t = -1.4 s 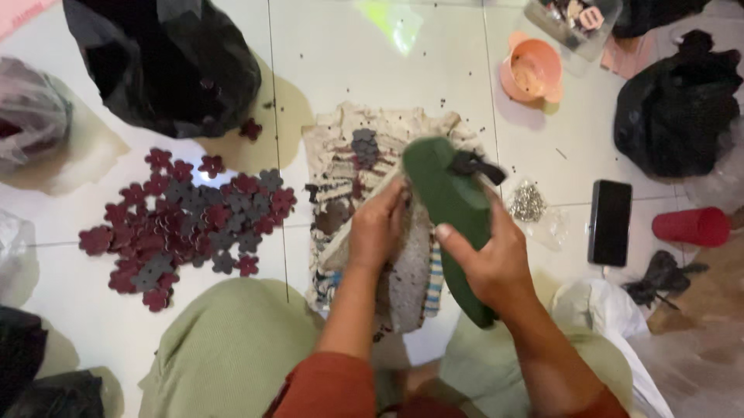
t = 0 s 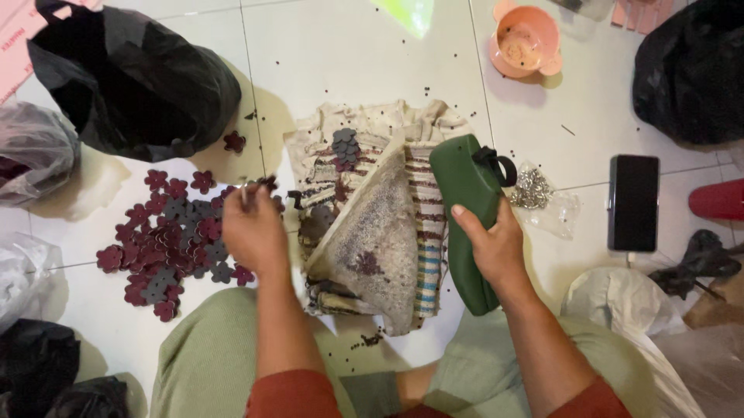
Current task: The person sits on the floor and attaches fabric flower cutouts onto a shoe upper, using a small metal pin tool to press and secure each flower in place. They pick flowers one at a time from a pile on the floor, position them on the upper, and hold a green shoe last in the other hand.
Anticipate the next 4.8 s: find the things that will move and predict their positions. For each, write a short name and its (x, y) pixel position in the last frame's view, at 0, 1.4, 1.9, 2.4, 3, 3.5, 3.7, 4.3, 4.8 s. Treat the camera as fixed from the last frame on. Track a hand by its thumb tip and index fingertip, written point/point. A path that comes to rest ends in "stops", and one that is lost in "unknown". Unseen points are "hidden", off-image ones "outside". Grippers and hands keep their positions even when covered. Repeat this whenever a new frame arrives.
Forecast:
green shoe last: (471, 215) (453, 223) (449, 222) (448, 222) (450, 221) (449, 221) (449, 221) (445, 219) (463, 208)
small metal punch tool: (245, 195) (309, 135) (343, 175) (337, 183) (348, 191) (355, 194) (358, 194) (374, 198) (392, 188)
maroon flower cutout: (267, 183) (255, 193) hidden hidden hidden hidden hidden hidden hidden
maroon flower cutout: hidden (330, 133) (380, 185) (392, 204) stops
left hand: (262, 190)/(254, 187) (318, 138)/(310, 136) (355, 180)/(354, 185) (346, 189)/(350, 178) (365, 200)/(363, 192) (370, 201)/(374, 193) (372, 201)/(375, 194) (384, 204)/(386, 197) (394, 199)/(394, 184)
right hand: (458, 210)/(475, 189) (438, 217)/(460, 189) (436, 216)/(457, 189) (436, 214)/(456, 189) (435, 217)/(459, 191) (435, 219)/(460, 188) (435, 220)/(460, 187) (426, 238)/(461, 197) (450, 251)/(493, 205)

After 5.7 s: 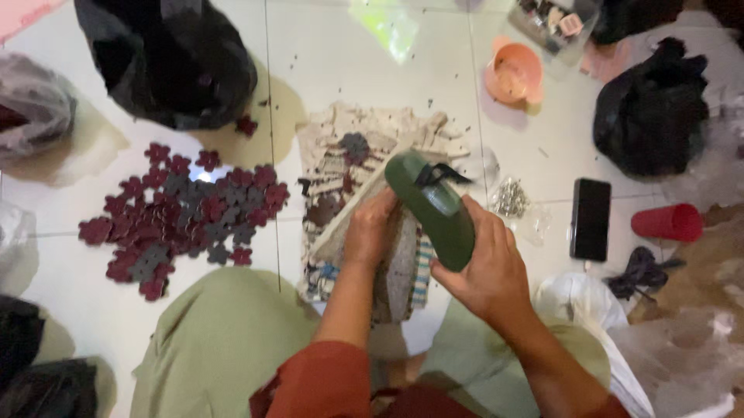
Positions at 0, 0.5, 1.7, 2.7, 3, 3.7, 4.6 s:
green shoe last: (434, 209) (645, 264) (426, 226) (447, 203) (446, 202) (446, 203) (433, 204)
small metal punch tool: (400, 187) (405, 187) (382, 187) (342, 192) (343, 194) (358, 196) hidden
left hand: (398, 204)/(399, 189) (399, 204)/(403, 184) (377, 195)/(378, 182) (353, 193)/(352, 179) (352, 195)/(350, 181) (366, 200)/(366, 183) (389, 208)/(393, 190)
right hand: (438, 266)/(472, 199) (483, 264)/(553, 204) (430, 280)/(461, 225) (429, 236)/(466, 195) (428, 236)/(466, 195) (428, 238)/(466, 198) (430, 268)/(461, 214)

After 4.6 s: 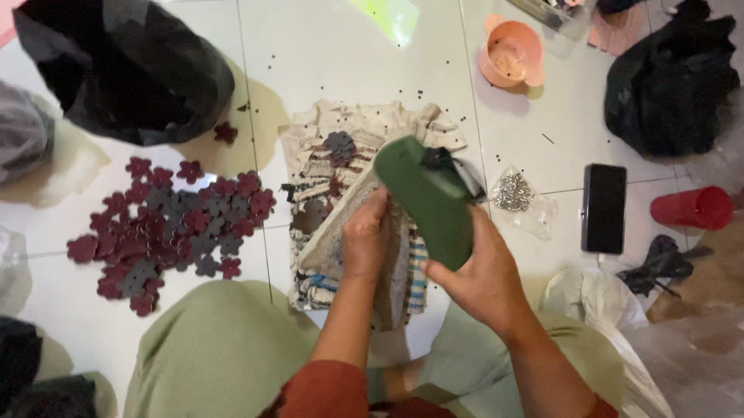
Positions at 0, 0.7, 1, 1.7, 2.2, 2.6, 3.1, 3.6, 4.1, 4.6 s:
green shoe last: (430, 200) (429, 216) (424, 222) (451, 192) (447, 193) stops
small metal punch tool: hidden (367, 185) (321, 197) (282, 195) (318, 143) (300, 138) (341, 183) (331, 188) (335, 189) (358, 198)
maroon flower cutout: hidden hidden hidden hidden hidden (318, 133) (379, 200) stops
left hand: (387, 205)/(389, 187) (371, 192)/(371, 179) (329, 188)/(334, 176) (293, 193)/(282, 194) (332, 149)/(311, 138) (309, 139)/(295, 138) (357, 188)/(334, 190) (341, 196)/(338, 185) (346, 197)/(344, 190) (364, 202)/(368, 191)
right hand: (430, 267)/(460, 209) (435, 274)/(460, 207) (433, 279)/(457, 213) (436, 229)/(465, 189) stops

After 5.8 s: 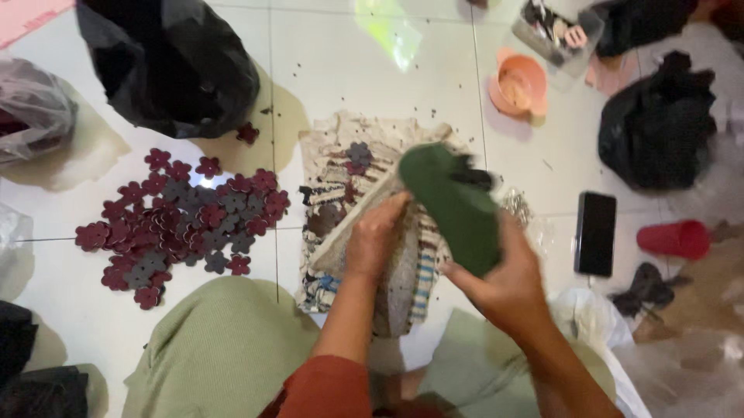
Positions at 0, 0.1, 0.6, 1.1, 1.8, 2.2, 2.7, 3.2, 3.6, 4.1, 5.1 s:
green shoe last: (456, 209) (582, 185) (485, 209) (450, 218) (460, 238) (461, 222) (450, 222) (448, 223) (443, 223) stops
small metal punch tool: (407, 196) (409, 195) (409, 196) (396, 194) (379, 190) (382, 200) (308, 192) (343, 153) (333, 151) (352, 190) (352, 189)
maroon flower cutout: (397, 209) (397, 209) (397, 209) (397, 209) (397, 209) (397, 207) (336, 186) (293, 188) stops
maroon flower cutout: hidden hidden hidden hidden hidden hidden hidden hidden (352, 146) (393, 201) (393, 201)
left hand: (393, 216)/(405, 194) (395, 215)/(407, 194) (399, 214)/(406, 194) (399, 219)/(403, 196) (384, 207)/(375, 193) (385, 210)/(380, 193) (322, 189)/(318, 184) (351, 161)/(342, 149) (337, 157)/(330, 155) (360, 194)/(349, 192) (367, 196)/(369, 191)
right hand: (452, 269)/(491, 212) (497, 268)/(548, 208) (474, 269)/(508, 215) (434, 267)/(463, 220) (442, 271)/(468, 236) (444, 248)/(470, 220) (435, 247)/(464, 217) (432, 250)/(462, 217) stops

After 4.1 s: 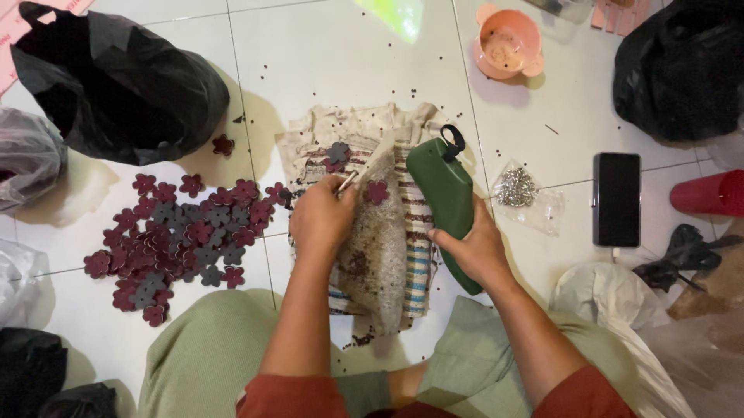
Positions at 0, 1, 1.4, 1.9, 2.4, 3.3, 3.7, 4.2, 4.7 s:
green shoe last: (444, 203) (444, 205) (444, 205) (565, 169) (449, 204) (647, 229) (465, 194) (437, 215) (451, 201)
small metal punch tool: (346, 182) (346, 182) (369, 185) (390, 182) (397, 180) (408, 176) (399, 176) (337, 183) (369, 188)
left hand: (353, 186)/(345, 184) (363, 186)/(363, 181) (375, 192)/(373, 182) (385, 192)/(388, 176) (393, 192)/(398, 173) (397, 193)/(405, 172) (395, 195)/(398, 168) (352, 182)/(352, 171) (368, 192)/(362, 185)
right hand: (433, 234)/(466, 190) (433, 236)/(464, 193) (433, 238)/(466, 193) (489, 247)/(518, 202) (436, 251)/(466, 199) (480, 276)/(547, 186) (444, 243)/(491, 186) (438, 266)/(470, 205) (442, 232)/(471, 190)

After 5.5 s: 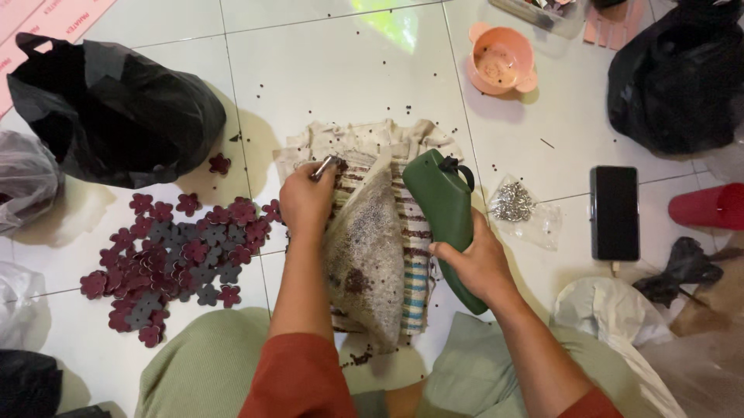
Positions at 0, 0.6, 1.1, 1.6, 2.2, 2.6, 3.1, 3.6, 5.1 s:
green shoe last: (443, 217) (438, 214) (437, 215) (436, 215) (436, 216) (436, 216) (651, 283) (457, 209) (437, 237)
small metal punch tool: (323, 166) (348, 201) (319, 199) (340, 205) (355, 207) (366, 210) (386, 202) (394, 194) (381, 195)
maroon flower cutout: (338, 165) (372, 216) (372, 216) (372, 216) (372, 216) (372, 216) hidden hidden hidden
left hand: (333, 168)/(320, 166) (355, 207)/(344, 206) (326, 205)/(328, 196) (357, 212)/(355, 203) (363, 213)/(366, 208) (370, 216)/(371, 205) (387, 212)/(382, 199) (392, 210)/(391, 196) (380, 203)/(381, 191)
right hand: (436, 248)/(464, 203) (431, 245)/(461, 201) (431, 245)/(460, 201) (430, 247)/(458, 203) (430, 250)/(459, 205) (429, 252)/(460, 205) (520, 325)/(549, 240) (446, 281)/(479, 213) (442, 286)/(474, 228)

